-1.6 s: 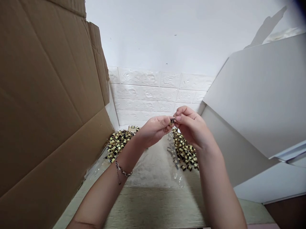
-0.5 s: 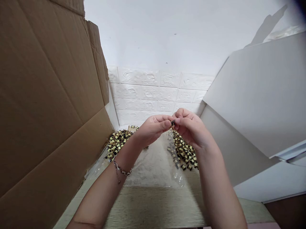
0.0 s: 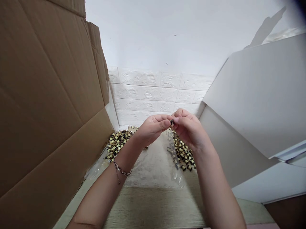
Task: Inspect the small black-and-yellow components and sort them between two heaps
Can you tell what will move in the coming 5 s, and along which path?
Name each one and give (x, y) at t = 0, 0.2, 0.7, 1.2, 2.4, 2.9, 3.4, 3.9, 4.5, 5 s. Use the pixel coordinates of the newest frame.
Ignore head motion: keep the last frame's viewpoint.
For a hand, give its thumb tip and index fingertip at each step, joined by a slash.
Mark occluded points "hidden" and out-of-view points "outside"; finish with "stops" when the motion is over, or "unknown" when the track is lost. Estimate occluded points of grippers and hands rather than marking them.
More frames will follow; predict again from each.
small black-and-yellow component: (172, 123) (172, 122) (171, 123) (171, 118) (173, 122) (171, 120) (166, 117) (163, 114) stops
left hand: (171, 121)/(176, 122) (171, 121)/(176, 122) (170, 120)/(175, 121) (171, 119)/(175, 119) (177, 129)/(176, 119) (176, 126)/(173, 118) (169, 121)/(168, 115) (168, 118)/(166, 113) stops
right hand: (174, 119)/(180, 120) (174, 120)/(181, 121) (173, 120)/(181, 122) (173, 117)/(178, 120) (177, 119)/(178, 117) (175, 118)/(174, 116) (171, 115)/(168, 117) (173, 111)/(169, 113) (172, 114)/(169, 115) (170, 119)/(169, 123)

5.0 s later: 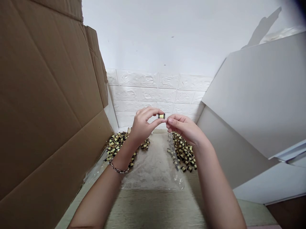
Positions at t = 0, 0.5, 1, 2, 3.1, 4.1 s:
small black-and-yellow component: (162, 116) (162, 115) (168, 120) (169, 126) (167, 138) (166, 119)
left hand: (165, 119)/(164, 115) (166, 119)/(164, 114) (169, 120)/(169, 120) (168, 122)/(169, 127) (169, 138)/(162, 142) (167, 123)/(167, 117)
right hand: (169, 120)/(167, 124) (169, 116)/(172, 125) (173, 122)/(177, 131) (174, 123)/(182, 129) (169, 134)/(175, 139) (171, 122)/(178, 128)

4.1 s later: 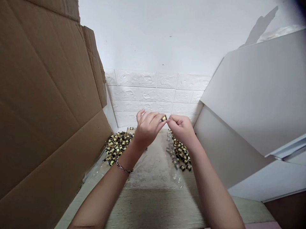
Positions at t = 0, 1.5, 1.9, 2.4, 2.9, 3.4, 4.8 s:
left hand: (165, 122)/(165, 117) (165, 119)/(161, 114) (165, 119)/(162, 117) (164, 119)/(163, 117) (166, 119)/(163, 115) (167, 120)/(165, 115) (162, 113)/(166, 117)
right hand: (169, 121)/(177, 128) (169, 118)/(166, 117) (170, 119)/(168, 120) (170, 119)/(168, 122) (170, 117)/(168, 120) (171, 118)/(168, 120) (172, 117)/(170, 119)

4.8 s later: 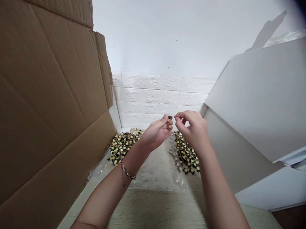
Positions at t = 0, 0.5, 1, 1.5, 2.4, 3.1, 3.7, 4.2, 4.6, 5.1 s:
small black-and-yellow component: (170, 120) (171, 121) (171, 121) (169, 120) (165, 127) (166, 117) (166, 116) (167, 115) (169, 117) (172, 120)
left hand: (167, 115)/(171, 119) (168, 117)/(174, 122) (168, 118)/(174, 122) (167, 117)/(172, 122) (165, 127)/(162, 131) (169, 121)/(169, 115) (170, 118)/(167, 115) (169, 117)/(169, 115) (167, 114)/(170, 116) (169, 117)/(175, 118)
right hand: (177, 119)/(175, 121) (179, 118)/(178, 119) (178, 117)/(176, 119) (175, 120)/(172, 122) (168, 126)/(169, 131) (174, 119)/(171, 120) (176, 118)/(172, 119) (174, 119)/(172, 120) (173, 121)/(170, 122) (177, 118)/(176, 111)

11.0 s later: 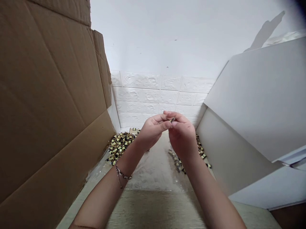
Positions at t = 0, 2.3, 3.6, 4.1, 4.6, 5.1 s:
left hand: (172, 123)/(176, 118) (166, 120)/(168, 118) (177, 131)/(178, 123) (178, 133)/(178, 125) (176, 131)/(176, 123) (170, 124)/(170, 118)
right hand: (171, 124)/(169, 115) (170, 116)/(165, 129) (177, 124)/(175, 136) (176, 125)/(179, 137) (176, 122)/(178, 136) (171, 120)/(172, 131)

